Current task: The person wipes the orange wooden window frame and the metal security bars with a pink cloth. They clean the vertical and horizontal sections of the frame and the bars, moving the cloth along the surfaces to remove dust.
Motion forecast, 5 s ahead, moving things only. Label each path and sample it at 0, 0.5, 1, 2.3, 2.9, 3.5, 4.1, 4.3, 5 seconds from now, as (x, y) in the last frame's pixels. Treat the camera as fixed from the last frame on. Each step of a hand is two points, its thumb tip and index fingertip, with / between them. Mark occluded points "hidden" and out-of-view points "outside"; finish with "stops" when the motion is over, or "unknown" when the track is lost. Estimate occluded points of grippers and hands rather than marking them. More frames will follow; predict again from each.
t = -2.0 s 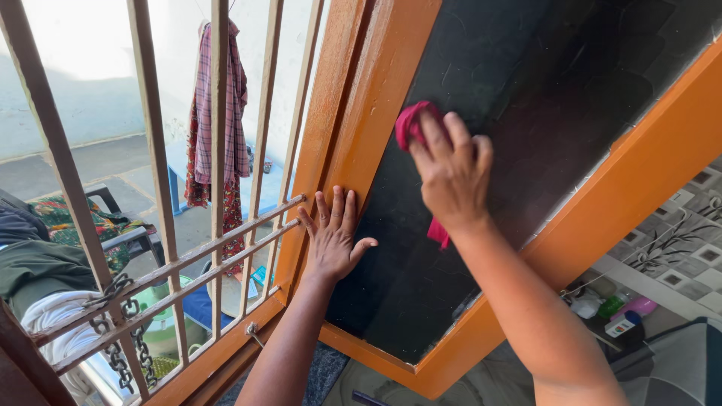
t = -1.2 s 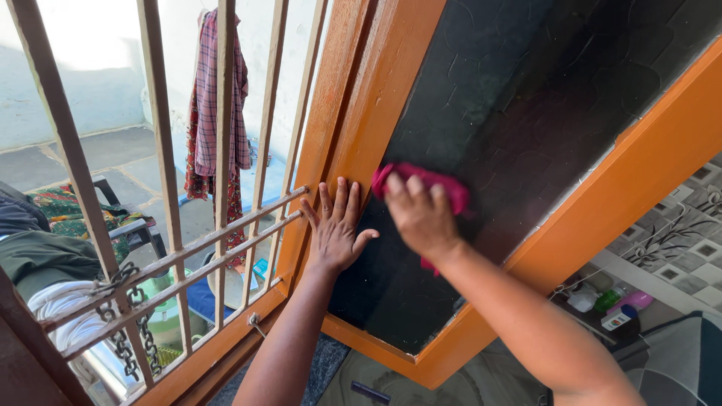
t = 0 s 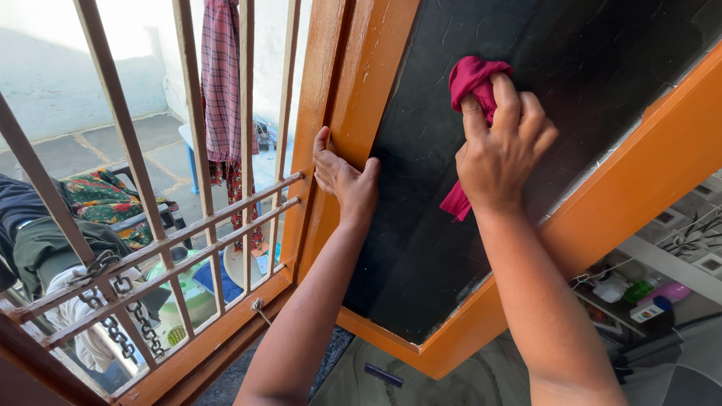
pink cloth: (476, 92) (473, 96) (422, 182) (379, 323) (414, 361) outside (551, 76) (521, 128) (383, 314)
orange-framed window shutter with dark glass: (513, 130) (513, 130) (513, 130) (513, 130) (478, 224) (480, 212) (477, 154) (475, 159) (481, 155)
left hand: (373, 159)/(323, 126) (379, 160)/(321, 128) (341, 213)/(318, 185) (319, 336)/(327, 318) (361, 348)/(368, 328) (370, 352)/(375, 327) (368, 354)/(362, 346) (368, 352)/(363, 339) (360, 350)/(363, 342)
right hand: (483, 114)/(467, 99) (481, 120)/(464, 104) (387, 201)/(385, 182) (364, 340)/(360, 323) (415, 378)/(418, 368) outside (552, 104)/(558, 60) (486, 168)/(509, 124) (394, 340)/(377, 318)

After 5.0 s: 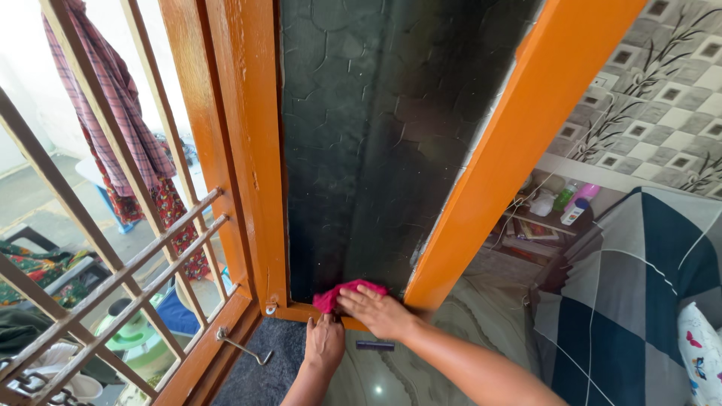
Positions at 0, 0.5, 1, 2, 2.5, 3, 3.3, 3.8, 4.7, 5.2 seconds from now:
pink cloth: (345, 294) (401, 204) (434, 144) (361, 380) (409, 378) (493, 248) (457, 271) (398, 346) (436, 312) (450, 300)
orange-framed window shutter with dark glass: (384, 118) (377, 116) (372, 131) (375, 154) (364, 161) (366, 152) (367, 155) (370, 176) (334, 131) (289, 137)
left hand: (335, 335)/(336, 326) (341, 331)/(337, 326) (340, 334)/(337, 327) (340, 332)/(341, 321) (392, 367)/(391, 355) (400, 336)/(403, 311) (394, 339)/(396, 319) (382, 348)/(387, 336) (424, 307)/(433, 288) (415, 309)/(420, 304)
right hand: (362, 314)/(341, 300) (421, 213)/(408, 210) (446, 153)/(439, 148) (379, 388)/(374, 389) (417, 379)/(410, 357) (471, 271)/(494, 262) (434, 286)/(440, 277) (404, 364)/(393, 346) (437, 323)/(455, 304) (446, 300)/(463, 287)

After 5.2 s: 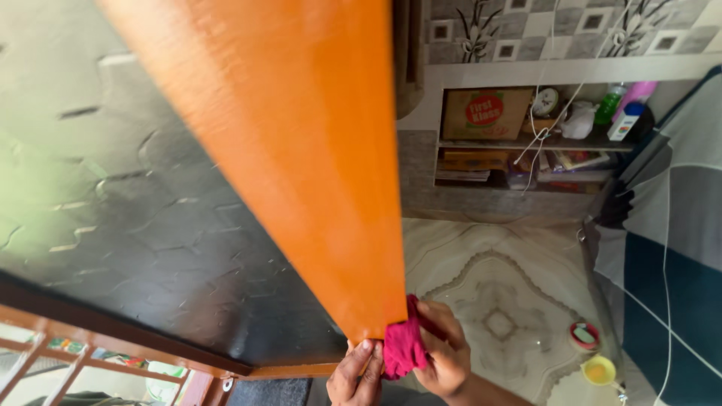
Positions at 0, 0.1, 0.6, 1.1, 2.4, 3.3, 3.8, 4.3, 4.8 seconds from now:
pink cloth: (404, 346) (405, 337) (378, 404) (387, 396) (388, 404) outside outside (314, 380) (270, 382)
orange-framed window shutter with dark glass: (141, 192) (123, 218) outside outside outside (204, 378) (61, 329) (168, 236) (168, 236)
left hand: (379, 348)/(379, 346) (374, 355)/(371, 353) outside outside outside (338, 387)/(316, 383) (316, 391)/(328, 365) outside/(276, 380) outside
right hand: (403, 342)/(415, 327) (404, 331)/(416, 309) outside/(386, 405) (391, 393)/(383, 379) (382, 389)/(365, 383) (391, 402)/(372, 391) (333, 380)/(323, 372) (323, 351)/(312, 350) outside/(257, 394)

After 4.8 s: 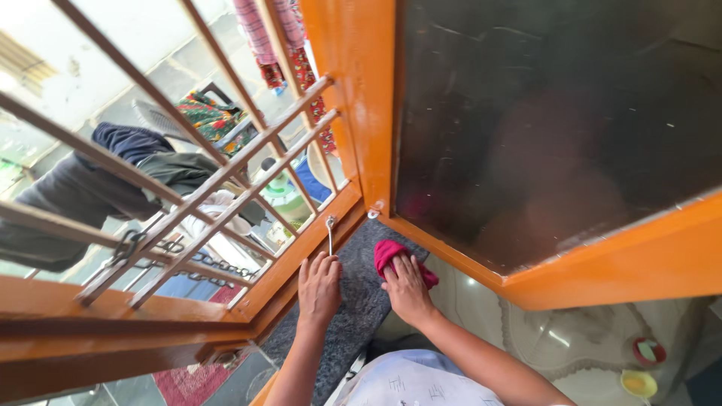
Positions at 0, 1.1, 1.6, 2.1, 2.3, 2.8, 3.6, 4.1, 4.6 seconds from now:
pink cloth: (397, 259) (298, 310) (396, 257) (343, 297) (344, 281) outside (318, 382) (239, 385) (189, 375)
left hand: (334, 274)/(338, 263) (329, 252)/(331, 246) (312, 285)/(318, 269) (284, 368)/(288, 353) outside outside/(265, 396) (285, 389)/(288, 377) outside outside
right hand: (384, 285)/(384, 263) (297, 341)/(292, 332) (388, 285)/(388, 277) (351, 326)/(348, 314) (341, 308)/(344, 291) outside (337, 383)/(322, 377) (258, 404)/(240, 403) (205, 377)/(188, 380)

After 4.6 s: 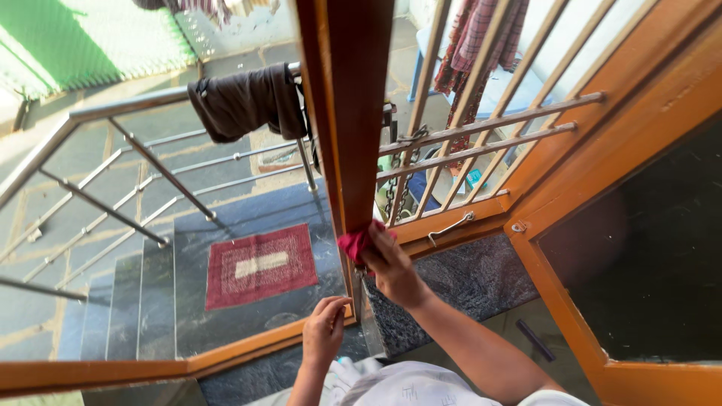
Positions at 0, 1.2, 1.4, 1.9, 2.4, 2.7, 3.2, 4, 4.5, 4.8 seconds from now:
pink cloth: (359, 244) (375, 242) (375, 252) (374, 201) (362, 218) (371, 204) (363, 171) (383, 229) (378, 238) (396, 254)
left hand: (342, 308)/(347, 300) (366, 197)/(317, 183) (371, 195)/(330, 191) (358, 209)/(334, 199) (359, 211)/(335, 205) (365, 215)/(342, 209) (363, 224)/(343, 219) (365, 212)/(343, 206) (368, 209)/(347, 200) (368, 208)/(348, 199)
right hand: (367, 253)/(359, 246) (375, 247)/(372, 241) (379, 253)/(374, 249) (380, 202)/(369, 184) (371, 210)/(366, 202) (380, 202)/(371, 187) (373, 190)/(364, 172) (389, 238)/(381, 215) (378, 237)/(374, 230) (397, 254)/(384, 241)

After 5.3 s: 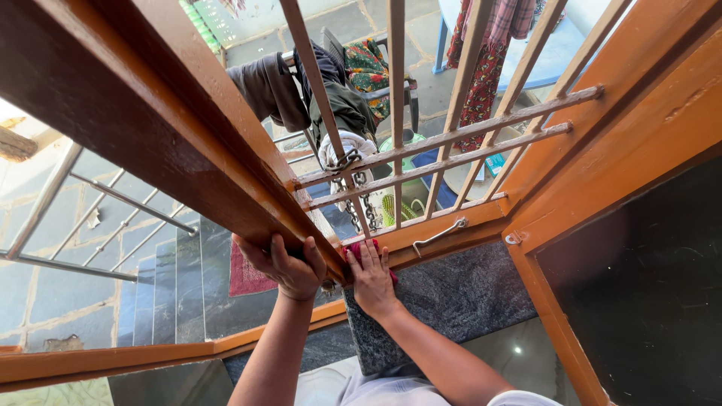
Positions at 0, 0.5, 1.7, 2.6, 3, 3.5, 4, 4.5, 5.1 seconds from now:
pink cloth: (363, 253) (355, 258) (442, 244) (473, 226) (485, 211) (449, 234) (458, 220) (471, 219) (479, 210)
left hand: (308, 241)/(274, 236) (303, 244)/(269, 237) (301, 251)/(275, 239) (398, 272)/(404, 247) (403, 263)/(404, 238) (403, 260)/(404, 235) (402, 261)/(408, 237) stops
right hand: (358, 271)/(350, 249) (354, 274)/(345, 257) (457, 228)/(446, 212) (499, 227)/(489, 208) (496, 209)/(504, 198) (449, 237)/(459, 220) (475, 226)/(470, 205) (469, 222)/(474, 203) (483, 210)/(509, 189)

